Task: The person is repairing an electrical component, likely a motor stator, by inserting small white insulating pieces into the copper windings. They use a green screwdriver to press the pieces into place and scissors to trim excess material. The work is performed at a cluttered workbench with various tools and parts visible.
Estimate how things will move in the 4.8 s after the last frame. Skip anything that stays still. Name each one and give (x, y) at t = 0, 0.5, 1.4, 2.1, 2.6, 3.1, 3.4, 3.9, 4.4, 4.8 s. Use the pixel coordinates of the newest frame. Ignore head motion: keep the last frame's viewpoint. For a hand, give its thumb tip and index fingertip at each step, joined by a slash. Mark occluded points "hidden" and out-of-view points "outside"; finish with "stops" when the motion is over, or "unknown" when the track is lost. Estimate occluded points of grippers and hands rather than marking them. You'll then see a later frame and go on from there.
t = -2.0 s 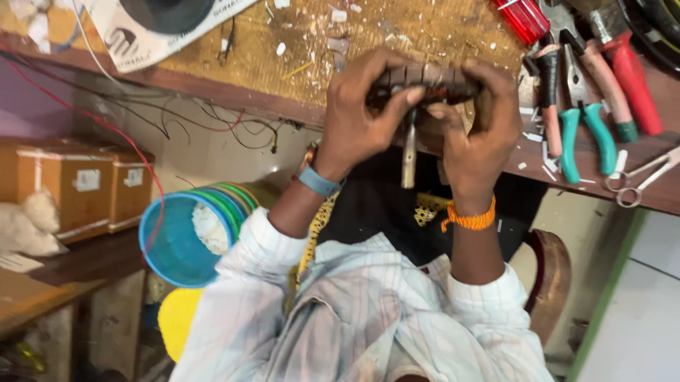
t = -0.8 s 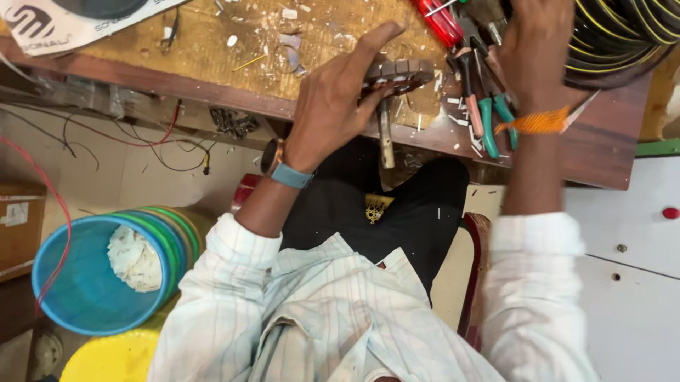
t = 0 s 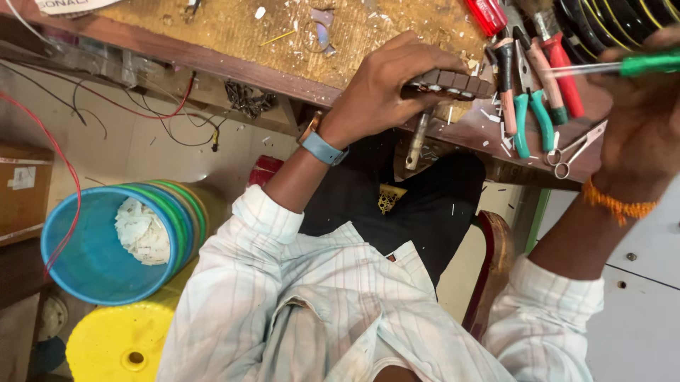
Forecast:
motor stator with shaft: (446, 85) (452, 78) (445, 73) (452, 61) (446, 65) (429, 59) (430, 64) stops
green screwdriver: (632, 66) (567, 103) (541, 103) (587, 76) (558, 95) (615, 84) (582, 73) (544, 57) (538, 98) (561, 77)
left hand: (445, 103)/(460, 63) (454, 100)/(461, 50) (456, 79)/(454, 57) (451, 69)/(452, 41) (451, 81)/(455, 45) (414, 72)/(436, 22) (414, 76)/(439, 28) (421, 96)/(443, 32) (431, 87)/(438, 44) (431, 82)/(440, 34)
right hand: outside/(656, 58) (540, 97)/(650, 64) (486, 94)/(582, 52) (527, 75)/(627, 42) (510, 77)/(590, 51) (580, 92)/(678, 58) (533, 71)/(621, 36) (495, 59)/(587, 11) (478, 89)/(578, 51) (520, 79)/(631, 50)

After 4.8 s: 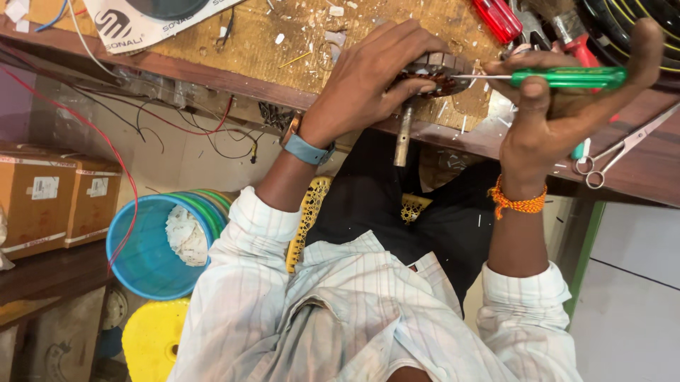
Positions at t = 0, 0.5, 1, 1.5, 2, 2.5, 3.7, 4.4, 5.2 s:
motor stator with shaft: (430, 74) (440, 75) (406, 59) (405, 61) (396, 65) (387, 61) (446, 79) (452, 80) (440, 70)
green screwdriver: (547, 77) (513, 102) (490, 91) (500, 113) (523, 97) (534, 123) (512, 116) (502, 137) (530, 110)
left hand: (434, 89)/(439, 44) (435, 89)/(451, 44) (379, 56)/(419, 1) (389, 86)/(388, 37) (372, 43)/outside (396, 67)/(356, 20) (430, 86)/(449, 54) (432, 84)/(460, 53) (409, 82)/(429, 57)
right hand: (520, 82)/(636, 48) (491, 90)/(555, 74) (502, 96)/(540, 55) (501, 126)/(514, 93) (532, 107)/(535, 75) (533, 138)/(542, 102) (485, 109)/(536, 102) (473, 128)/(512, 129) (509, 105)/(565, 92)

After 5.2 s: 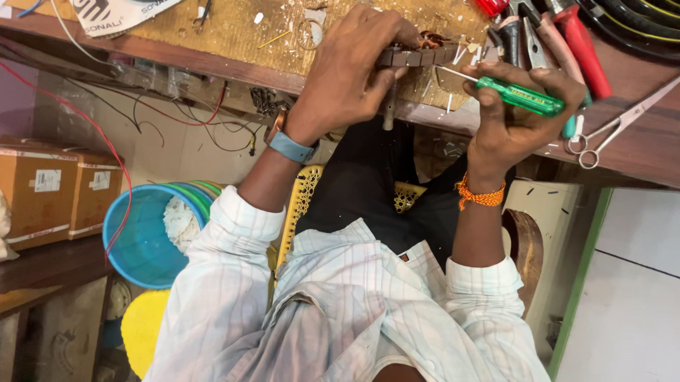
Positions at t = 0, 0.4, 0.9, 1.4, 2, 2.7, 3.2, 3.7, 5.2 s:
motor stator with shaft: (416, 55) (419, 62) (434, 65) (425, 67) stops
green screwdriver: (508, 92) (468, 114) (457, 132) (491, 35) (433, 35) stops
left hand: (389, 69)/(405, 42) (398, 72)/(407, 33) (415, 82)/(417, 47) (319, 50)/(311, 29) (193, 113)/(204, 116) (359, 148)/(350, 144) (408, 96)/(408, 90) (401, 97)/(399, 92) (394, 103)/(395, 103)
right hand: (488, 87)/(546, 73) (440, 102)/(481, 93) (434, 112)/(459, 115) (493, 23)/(504, 8) (568, 197)/(562, 188) (508, 230)/(501, 226) (560, 270)/(557, 264) (618, 246)/(596, 251) (612, 247)/(588, 245)

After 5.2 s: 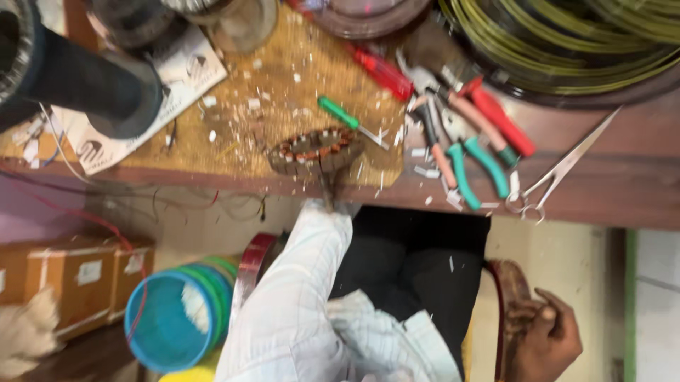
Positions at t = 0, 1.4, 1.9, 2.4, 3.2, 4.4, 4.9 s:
metal scissors: (560, 170) (560, 170) (560, 170) (560, 170) (564, 224) (436, 284) (435, 282)
small white insulating paper piece: hidden hidden hidden (227, 145) (368, 269) (420, 266) (417, 262)
bunch of white paper pieces: hidden (254, 144) (233, 159) (232, 150) stops
left hand: (348, 170)/(351, 169) (234, 132)/(235, 139) (232, 166)/(225, 152) (225, 149)/(223, 142) (358, 264)/(365, 259) (419, 258)/(420, 258) (417, 253)/(416, 255)
right hand: (548, 299)/(536, 295) (491, 314)/(487, 308) (494, 313)/(490, 309) (496, 316)/(489, 313) (528, 264)/(530, 250) (404, 351)/(397, 312) (412, 350)/(403, 315)

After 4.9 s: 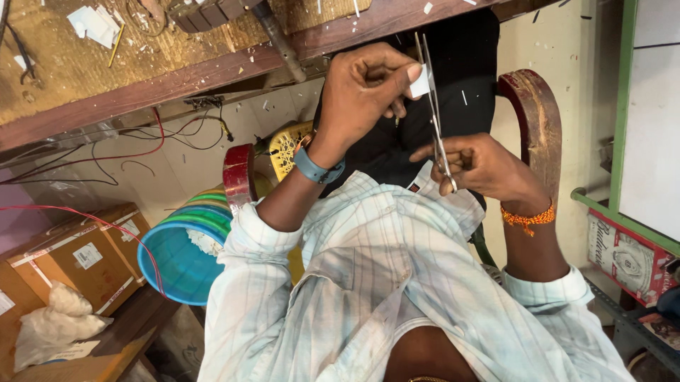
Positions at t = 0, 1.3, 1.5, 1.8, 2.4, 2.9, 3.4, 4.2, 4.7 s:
metal scissors: (436, 115) (509, 98) (471, 104) (408, 146) (402, 142) (401, 139) (406, 148) (415, 129) (402, 138)
small white insulating paper piece: (420, 82) (411, 123) (412, 122) (393, 107) (389, 105) (384, 102) (381, 103) (396, 96) (390, 97)
left hand: (416, 69)/(415, 75) (408, 120)/(415, 99) (404, 114)/(410, 108) (389, 97)/(392, 93) (383, 92)/(385, 91) (379, 91)/(380, 92) (377, 87)/(378, 95) (384, 93)/(390, 87) (380, 90)/(381, 95)
right hand: (438, 188)/(417, 159) (423, 132)/(432, 110) (418, 163)/(416, 128) (417, 215)/(392, 174) (415, 207)/(388, 176) (419, 208)/(402, 187) (431, 204)/(417, 193) (411, 196)/(409, 166) (415, 202)/(405, 178)

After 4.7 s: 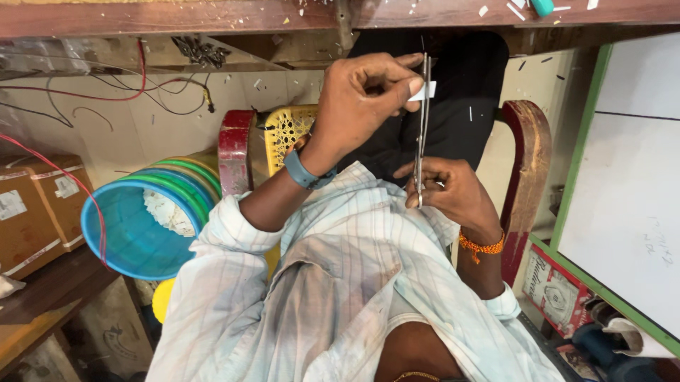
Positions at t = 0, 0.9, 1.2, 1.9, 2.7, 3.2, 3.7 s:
metal scissors: (423, 133) outside outside hidden hidden hidden hidden
small white insulating paper piece: (422, 91) (401, 122) (389, 114) (380, 108) (441, 129) (438, 141) (420, 156)
left hand: (415, 82)/(413, 87) (393, 117)/(392, 115) (382, 111)/(381, 112) (372, 111)/(375, 106) (145, 45)/(129, 20) unknown
right hand: (409, 201)/(403, 178) (575, 33)/(567, 6) (403, 108)/(403, 90) (386, 101)/(392, 103) (449, 129)/(454, 120) (446, 138)/(453, 138) (427, 153)/(432, 150)

